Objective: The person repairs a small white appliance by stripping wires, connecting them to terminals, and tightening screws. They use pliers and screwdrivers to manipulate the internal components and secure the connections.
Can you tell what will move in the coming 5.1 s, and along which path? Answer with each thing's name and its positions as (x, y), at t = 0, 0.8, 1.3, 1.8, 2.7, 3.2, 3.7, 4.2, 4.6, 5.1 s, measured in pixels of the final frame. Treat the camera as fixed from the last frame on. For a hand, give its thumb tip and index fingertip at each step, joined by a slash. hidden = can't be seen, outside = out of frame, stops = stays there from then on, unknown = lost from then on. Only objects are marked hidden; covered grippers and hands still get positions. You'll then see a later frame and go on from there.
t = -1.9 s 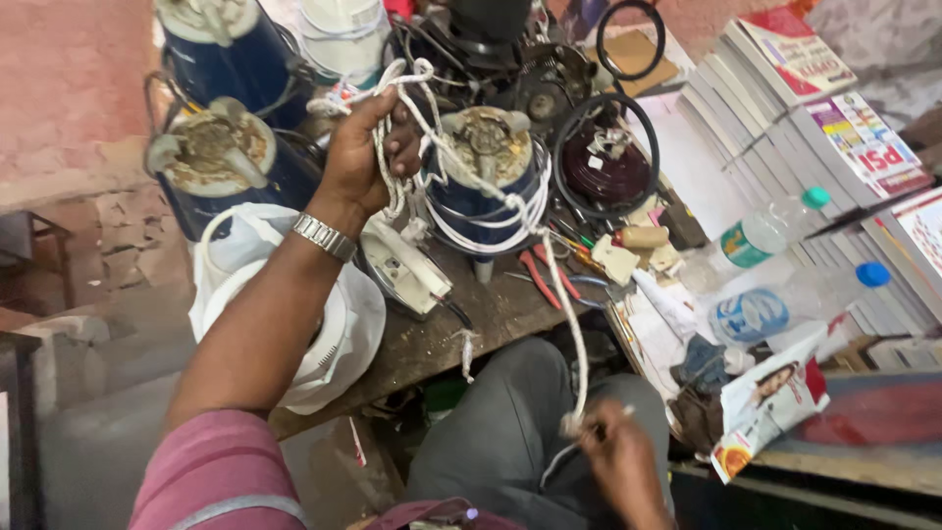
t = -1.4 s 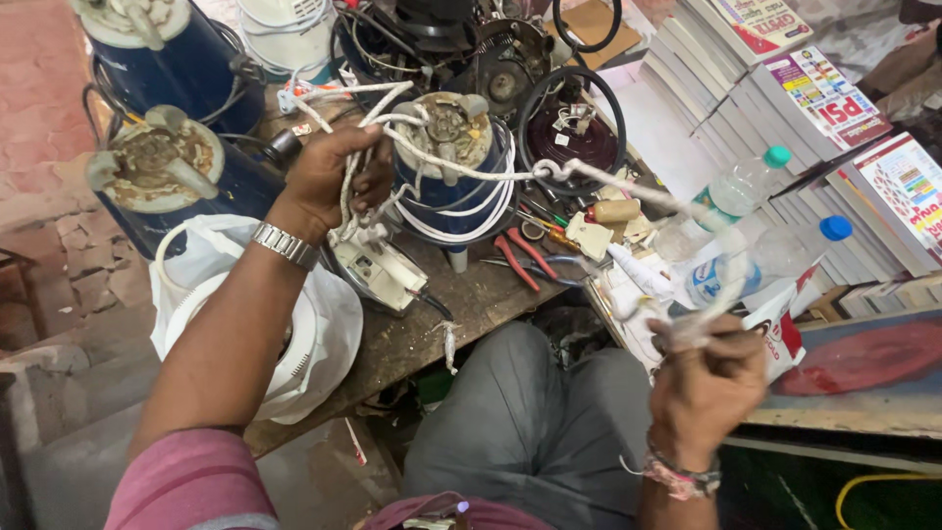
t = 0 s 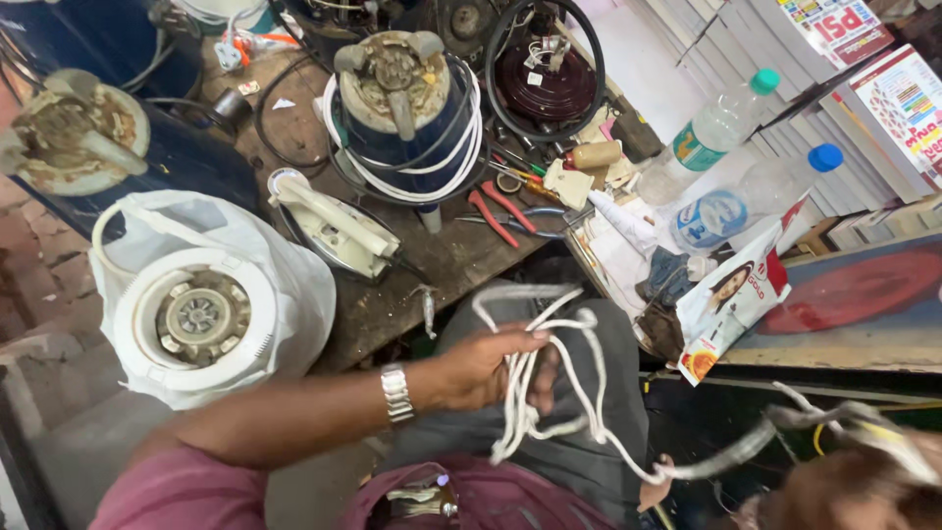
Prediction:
white braided power cord: (567, 390) (502, 371) (478, 358) (450, 354) (463, 350) (472, 351) (457, 356) (453, 360) (452, 363) (463, 374)
left hand: (534, 338)/(545, 358) (520, 250)/(537, 258) (464, 253)/(465, 265) (437, 252)/(437, 248) (436, 225)/(427, 243) (451, 242)/(448, 246) (460, 257)/(460, 245) (460, 267)/(443, 280) (456, 293)/(442, 306) (435, 230)/(430, 236)
right hand: (881, 448)/(895, 440) (490, 343)/(502, 344) (491, 254)/(495, 222) (420, 230)/(431, 219) (527, 246)/(527, 234) (539, 242)/(529, 227) (518, 241)/(512, 235) (498, 255)/(502, 246) (507, 259)/(509, 262) (532, 242)/(524, 244)

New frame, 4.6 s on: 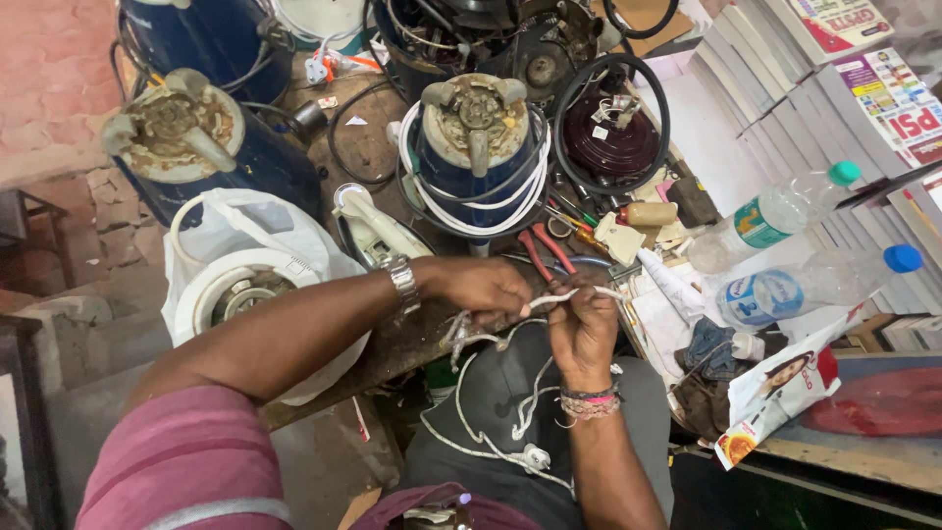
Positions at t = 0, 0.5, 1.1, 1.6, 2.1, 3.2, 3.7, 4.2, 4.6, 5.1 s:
white braided power cord: (508, 383) (512, 394) (519, 394) (511, 398) (513, 400) (533, 407) stops
small white electric iron: (378, 236) (378, 236) (400, 262) (407, 254) (414, 269) stops
black test probe with lead: hidden hidden hidden hidden hidden hidden hidden hidden (671, 510) (719, 529)
taped test probe with lead: hidden hidden hidden hidden hidden hidden hidden hidden (671, 519) outside
left hand: (523, 315)/(506, 325) (512, 250)/(504, 255) (406, 259)/(410, 254) (410, 243)/(417, 240) (433, 273)/(432, 271) (387, 203)/(390, 200) (365, 184)/(359, 181) (397, 264)/(384, 251) (391, 347)/(380, 328) outside
right hand: (579, 290)/(579, 294) (600, 276)/(591, 277) (536, 293)/(532, 290) (477, 314)/(478, 300) (526, 291)/(529, 264) (562, 318)/(570, 297) (692, 486)/(696, 478) outside outside outside

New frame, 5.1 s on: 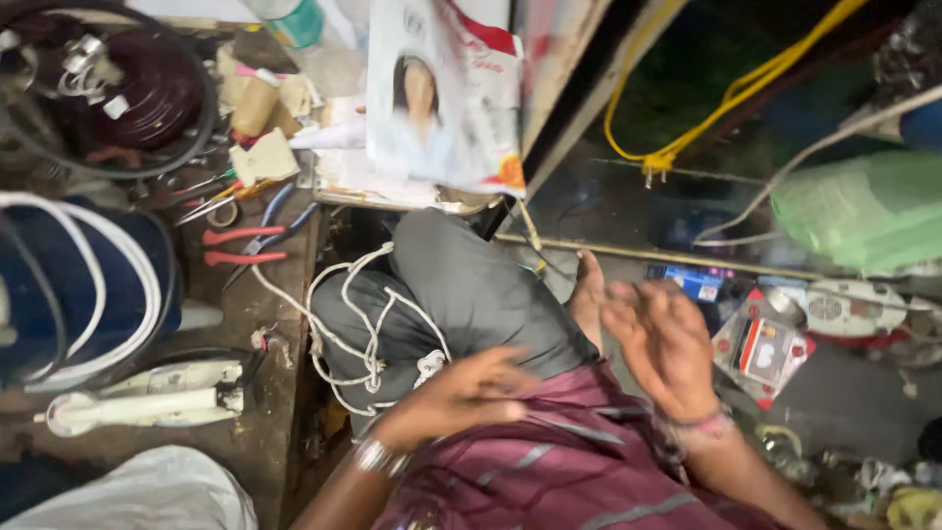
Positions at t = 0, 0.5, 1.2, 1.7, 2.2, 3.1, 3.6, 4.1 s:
black test probe with lead: (533, 243) (418, 254) (347, 320) (338, 301) (303, 312) (241, 360) (234, 345) (243, 342)
taped test probe with lead: (537, 250) (421, 222) (334, 333) (346, 312) (293, 316) (256, 345) (251, 332) (262, 333)
left hand: (515, 412)/(528, 354) (411, 299)/(427, 267) (338, 333)/(362, 317) (306, 299)/(326, 289) (306, 311)/(328, 292) (277, 379)/(286, 357) (264, 353)/(283, 340) (266, 354)/(291, 345)
right hand: (657, 303)/(642, 290) (652, 387)/(646, 398) (565, 342)/(555, 326) (481, 359)/(461, 342) (465, 296)/(451, 288) outside outside outside

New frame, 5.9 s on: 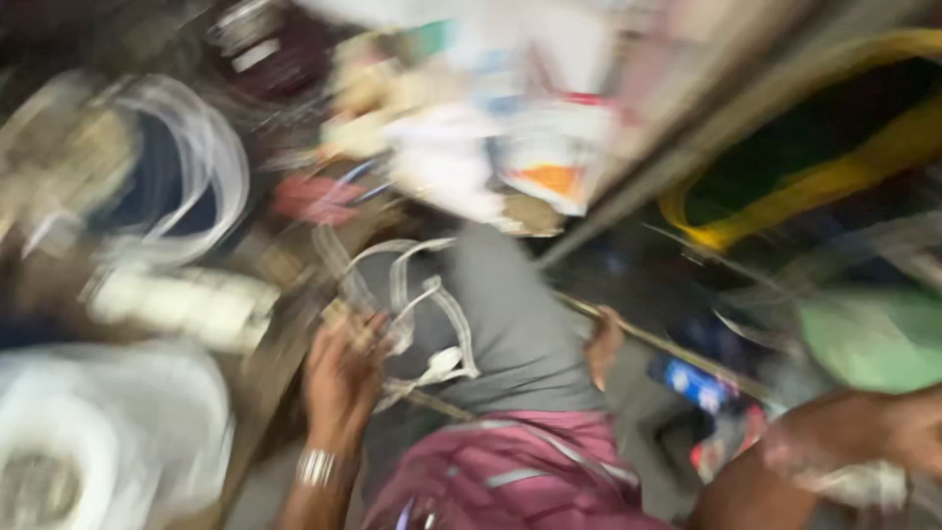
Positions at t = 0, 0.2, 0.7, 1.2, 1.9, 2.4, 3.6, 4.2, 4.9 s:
black test probe with lead: (346, 317) (347, 299) (312, 337) (314, 355) (313, 349) (309, 347) (307, 347) (309, 342) (329, 283)
taped test probe with lead: (353, 317) (359, 291) (371, 256) (328, 295) (323, 296) (322, 295) (319, 296) (321, 298) (328, 276)
left hand: (335, 336)/(343, 322) (365, 307)/(371, 292) (336, 347)/(350, 340) (341, 361)/(351, 360) (341, 357)/(350, 354) (333, 356)/(343, 354) (332, 354)/(340, 352) (336, 351)/(347, 353) (361, 324)/(378, 331)

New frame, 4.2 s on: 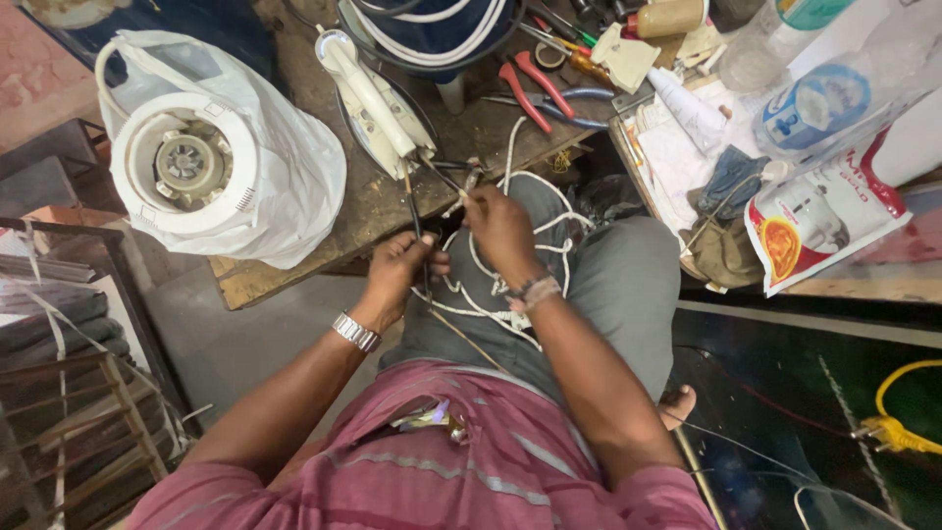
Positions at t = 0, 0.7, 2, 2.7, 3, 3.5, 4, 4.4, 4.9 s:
small white electric iron: (374, 103) (374, 103) (358, 82) (361, 97) stops
black test probe with lead: (414, 213) (468, 178) (475, 150) (459, 156) (419, 186) (402, 214) (393, 203) stops
taped test probe with lead: (450, 184) (473, 172) (485, 144) (471, 154) (432, 184) (438, 185) (434, 183) (425, 184) (423, 180)
left hand: (428, 238)/(434, 246) (467, 234)/(473, 250) (321, 28)/(327, 41) (385, 141)/(363, 129) (436, 213)/(446, 209) (411, 230)/(421, 234) (399, 215)/(407, 220) stops
right hand: (466, 201)/(470, 197) (474, 209)/(460, 205) (504, 185)/(509, 176) (483, 194)/(484, 180) (451, 222)/(454, 209) (461, 211)/(462, 200) (454, 208)/(454, 198) (442, 205)/(442, 195) (434, 202)/(440, 190)

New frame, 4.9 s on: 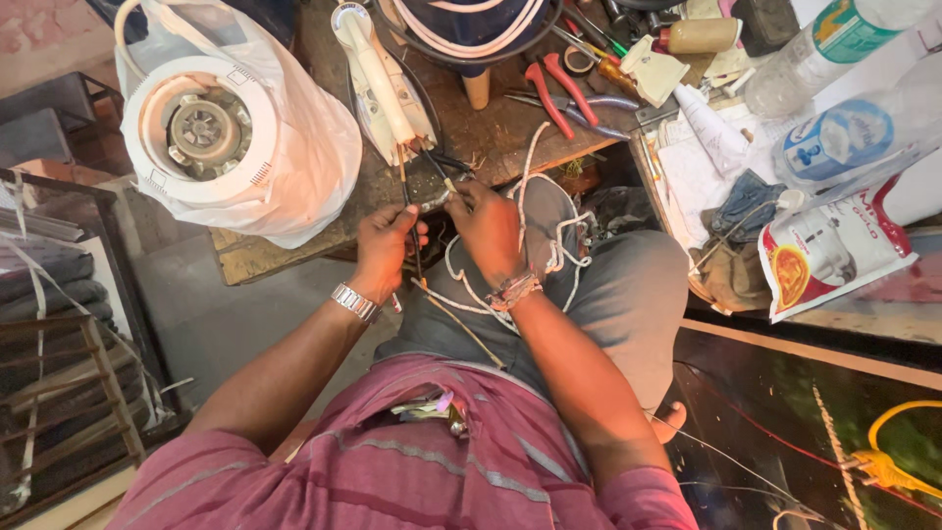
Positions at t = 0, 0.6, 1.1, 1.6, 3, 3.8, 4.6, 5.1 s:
black test probe with lead: (406, 194) (408, 194) (397, 212) (414, 215) (406, 193) (495, 147) (466, 194) (450, 99)
taped test probe with lead: (442, 174) (442, 175) (440, 171) (441, 172) (441, 174) (506, 146) (469, 205) (459, 113)
left hand: (413, 208)/(420, 214) (414, 209)/(421, 216) (409, 224)/(415, 230) (420, 233)/(427, 237) (413, 202)/(419, 212) (500, 193)/(511, 184) (441, 122)/(448, 139) (445, 130)/(449, 136)
right hand: (450, 198)/(457, 186) (449, 198)/(457, 188) (450, 196)/(456, 188) (451, 197)/(457, 189) (451, 200)/(456, 188) (508, 211)/(517, 198) outside outside

